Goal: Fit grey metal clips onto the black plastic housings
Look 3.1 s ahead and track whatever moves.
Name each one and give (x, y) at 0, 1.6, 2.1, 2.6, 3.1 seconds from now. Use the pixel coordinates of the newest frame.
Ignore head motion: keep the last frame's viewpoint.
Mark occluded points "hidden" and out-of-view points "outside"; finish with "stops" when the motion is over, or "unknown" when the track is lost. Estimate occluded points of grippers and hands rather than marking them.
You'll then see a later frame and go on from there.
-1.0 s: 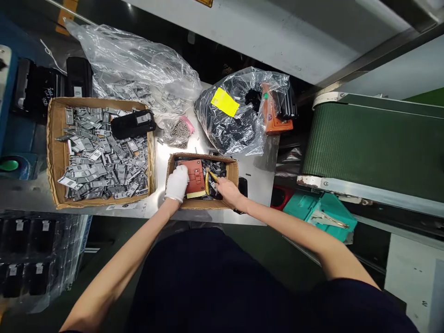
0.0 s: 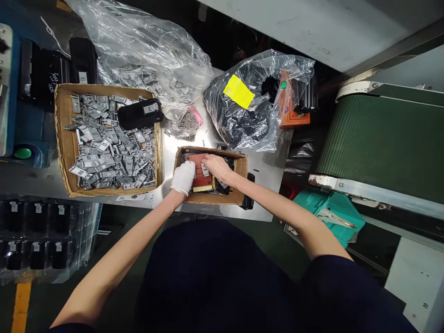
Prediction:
grey metal clip: (205, 169) (204, 171) (203, 171) (202, 171) (221, 210)

